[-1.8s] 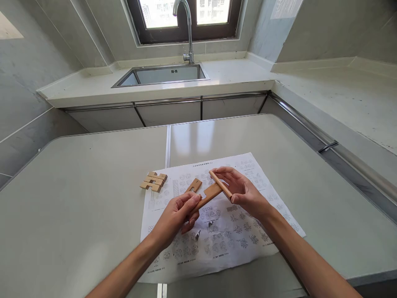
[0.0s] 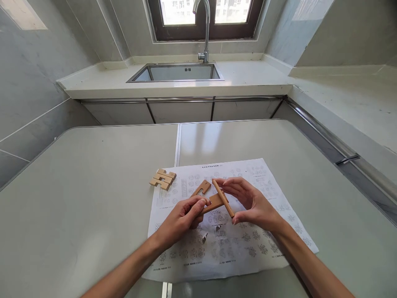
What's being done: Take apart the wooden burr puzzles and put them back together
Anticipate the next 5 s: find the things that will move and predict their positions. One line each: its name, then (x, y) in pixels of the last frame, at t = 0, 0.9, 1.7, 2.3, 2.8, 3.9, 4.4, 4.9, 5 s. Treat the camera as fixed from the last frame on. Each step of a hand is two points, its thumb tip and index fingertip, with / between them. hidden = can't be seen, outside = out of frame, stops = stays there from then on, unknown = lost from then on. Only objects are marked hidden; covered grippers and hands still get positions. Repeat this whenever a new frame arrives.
dark wooden notched slat: (213, 203) (213, 202) (213, 204) (214, 203) (211, 206) (222, 185) (210, 191) stops
dark wooden slotted slat: (223, 199) (218, 201) (215, 204) (215, 204) (216, 202) (220, 182) hidden hidden hidden
dark wooden slat with side notch: (202, 190) (202, 190) (202, 190) (202, 190) (202, 190) (202, 184) (209, 190) (211, 194) (211, 193)
left hand: (207, 200)/(208, 211) (207, 200)/(207, 213) (209, 202)/(207, 216) (207, 202)/(208, 215) (196, 197)/(203, 201) (193, 193)/(197, 209) (201, 197)/(205, 213) (206, 200)/(209, 216) (206, 199)/(210, 215)
right hand: (229, 225)/(225, 186) (222, 228)/(219, 190) (221, 231)/(215, 192) (224, 202)/(218, 188) (219, 198)/(219, 203) (223, 191)/(223, 190) (217, 199)/(217, 205) stops

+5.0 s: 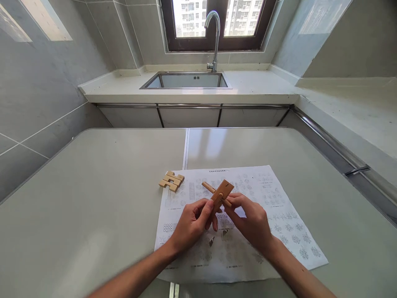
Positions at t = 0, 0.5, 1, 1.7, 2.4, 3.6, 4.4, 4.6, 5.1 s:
dark wooden notched slat: (216, 194) (216, 194) (216, 195) (216, 192) (263, 168) (266, 168) stops
dark wooden slotted slat: hidden hidden hidden (213, 192) (261, 169) (265, 168) stops
dark wooden slat with side notch: (220, 195) (219, 195) (220, 195) (217, 189) (262, 169) (266, 168) stops
left hand: (216, 201)/(219, 217) (216, 200)/(219, 216) (215, 200)/(220, 212) (211, 194)/(215, 207) (214, 199)/(216, 208) (201, 197)/(203, 194) (180, 177)/(165, 165) stops
right hand: (227, 203)/(226, 208) (227, 204)/(225, 208) (227, 205)/(225, 209) (228, 202)/(227, 206) (269, 172)/(273, 175) (273, 175)/(276, 176) (242, 184)/(241, 186) stops

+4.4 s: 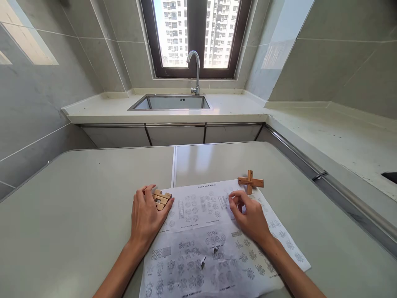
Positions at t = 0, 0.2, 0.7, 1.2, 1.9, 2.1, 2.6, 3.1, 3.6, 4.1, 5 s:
light wooden notched block: (158, 205) (157, 204) (157, 203) (193, 233) (193, 232) (191, 229) (187, 214) (187, 215) (197, 224) stops
light wooden notched block: (160, 199) (159, 198) (159, 198) (198, 227) (200, 230) stops
light wooden notched block: (163, 195) (162, 194) (163, 193) (204, 224) (207, 228) (208, 228) (210, 221) (210, 211) (204, 222) (199, 221) (197, 223)
left hand: (171, 197)/(156, 185) (170, 196)/(155, 185) (169, 197)/(157, 183) (203, 237)/(203, 208) (202, 254)/(198, 217) (195, 248)/(191, 220) (190, 224)/(190, 203) (196, 228)/(190, 203) (205, 241)/(199, 213) (209, 241)/(202, 217) (209, 240)/(200, 210)
right hand: (230, 199)/(230, 201) (230, 199)/(230, 201) (229, 200)/(228, 202) (227, 202)/(226, 204) (210, 248)/(215, 227) (208, 253)/(212, 230) (208, 235)/(212, 226) (215, 219)/(212, 211) (210, 227)/(211, 220) (213, 226)/(203, 229) (206, 226)/(203, 221)

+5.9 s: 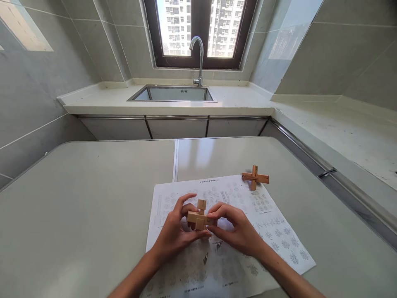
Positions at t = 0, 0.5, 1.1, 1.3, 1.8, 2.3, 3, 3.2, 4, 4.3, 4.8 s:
light wooden notched block: (201, 214) (206, 207) (206, 208) (202, 205) (198, 204) (200, 212) (198, 216) (198, 216) (208, 223) (208, 221) (208, 224)
light wooden notched block: (204, 236) (204, 236) (204, 236) (204, 236) (205, 227) (214, 216) (211, 217) (211, 215) (211, 220) (210, 219) (209, 223)
light wooden notched block: (200, 219) (203, 210) (200, 206) (196, 204) (195, 202) (199, 204) (204, 219) (204, 218) (208, 222) (207, 220) (207, 224)
left hand: (210, 233)/(199, 198) (207, 219)/(206, 216) (197, 203)/(206, 212) (194, 200)/(201, 210) (196, 201)/(199, 210) (197, 203)/(201, 212) (202, 214)/(203, 205) (202, 216)/(202, 204) (214, 242)/(214, 209) stops
right hand: (209, 229)/(212, 223) (209, 224)/(212, 215) (210, 222)/(215, 220) (206, 246)/(204, 224) (207, 241)/(199, 213) (221, 221)/(208, 205) (217, 218)/(210, 209) (217, 216)/(209, 210) (215, 227)/(207, 213) (217, 221)/(208, 213) (215, 216)/(218, 229)

